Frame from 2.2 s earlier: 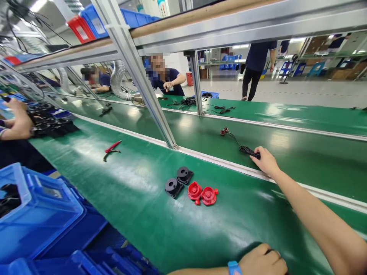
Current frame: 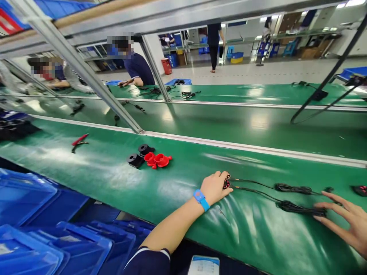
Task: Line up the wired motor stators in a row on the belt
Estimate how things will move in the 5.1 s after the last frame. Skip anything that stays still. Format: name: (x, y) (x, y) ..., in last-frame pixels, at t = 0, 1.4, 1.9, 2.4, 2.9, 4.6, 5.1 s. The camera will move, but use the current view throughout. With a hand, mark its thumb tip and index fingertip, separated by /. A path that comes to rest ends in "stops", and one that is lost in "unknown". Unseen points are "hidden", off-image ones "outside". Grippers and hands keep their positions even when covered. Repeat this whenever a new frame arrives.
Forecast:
pink motor stator with black cable: (226, 185) (224, 185) (227, 189) (230, 191) (224, 193) (225, 194) (222, 193)
copper motor stator with black cable: (228, 177) (226, 173) (226, 173) (226, 173) (226, 173) (224, 184) (222, 181)
left hand: (232, 191)/(228, 176) (227, 191)/(230, 190) (230, 194)/(227, 185) (233, 196)/(231, 185) (227, 204)/(227, 185) (230, 189)/(228, 183) (224, 198)/(223, 192)
right hand: (319, 221)/(317, 203) (249, 191)/(247, 191) (240, 191)/(236, 194) (240, 186)/(239, 192) (237, 192)/(231, 182) unknown

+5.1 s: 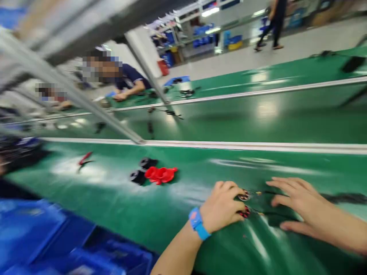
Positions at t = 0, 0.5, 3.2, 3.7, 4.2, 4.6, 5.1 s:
pink motor stator with black cable: (245, 212) (245, 203) hidden hidden hidden (244, 205) (244, 205)
copper motor stator with black cable: (150, 111) (150, 111) (150, 111) (150, 111) (154, 114) (180, 130) (221, 128)
copper motor stator with black cable: (153, 108) (153, 108) (153, 108) (157, 108) (167, 112) (195, 126) (224, 129)
left hand: (250, 221)/(246, 212) (248, 210)/(246, 204) unknown

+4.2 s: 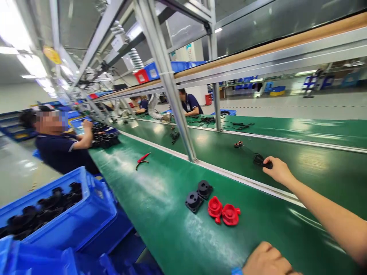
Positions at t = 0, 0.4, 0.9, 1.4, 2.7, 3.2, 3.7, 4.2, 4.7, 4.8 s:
copper motor stator with black cable: (236, 145) (280, 174) (311, 186) outside outside outside outside outside outside outside
copper motor stator with black cable: (240, 144) (282, 170) (309, 182) outside outside stops
right hand: (265, 168)/(265, 165) outside/(362, 226) outside outside outside outside outside outside outside outside

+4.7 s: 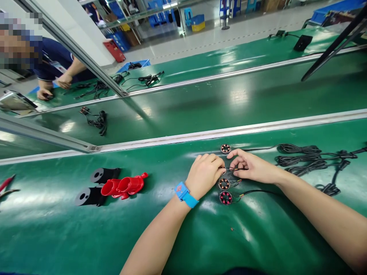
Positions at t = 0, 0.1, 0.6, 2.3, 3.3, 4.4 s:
copper motor stator with black cable: (225, 149) (225, 149) (225, 149) (225, 152) (217, 160) (218, 163)
left hand: (225, 171)/(223, 169) (225, 170)/(225, 168) (225, 170)/(225, 170) (227, 157)/(224, 148) (220, 170)/(218, 164) (223, 196)/(220, 192)
right hand: (235, 175)/(229, 160) (236, 174)/(229, 159) (233, 172)/(230, 160) (230, 145)/(229, 153) (238, 153)/(227, 148) (237, 149)/(229, 147)

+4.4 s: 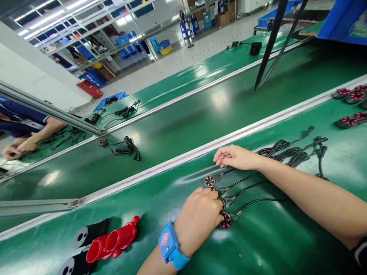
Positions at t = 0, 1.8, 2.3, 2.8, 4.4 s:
copper motor stator with black cable: (102, 144) (102, 144) (104, 139) (112, 146) (206, 176)
copper motor stator with black cable: (103, 141) (103, 141) (104, 134) (113, 140) (201, 165)
right hand: (223, 163)/(216, 162) (184, 157)/(186, 153) (152, 143)/(152, 137) (176, 142)/(170, 135) (256, 149)/(257, 141)

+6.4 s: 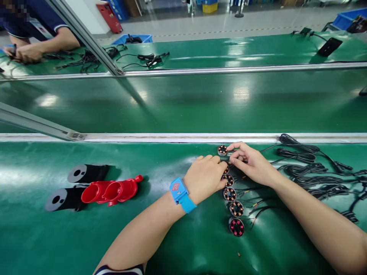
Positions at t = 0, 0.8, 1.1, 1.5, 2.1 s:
left hand: (225, 180)/(221, 173) (224, 158)/(222, 153) (223, 158)/(224, 155) (219, 162)/(219, 157) (227, 156)/(226, 157)
right hand: (232, 161)/(227, 151) (230, 155)/(227, 144) (230, 152)/(231, 154) (235, 158)/(226, 143) (234, 154)/(228, 143)

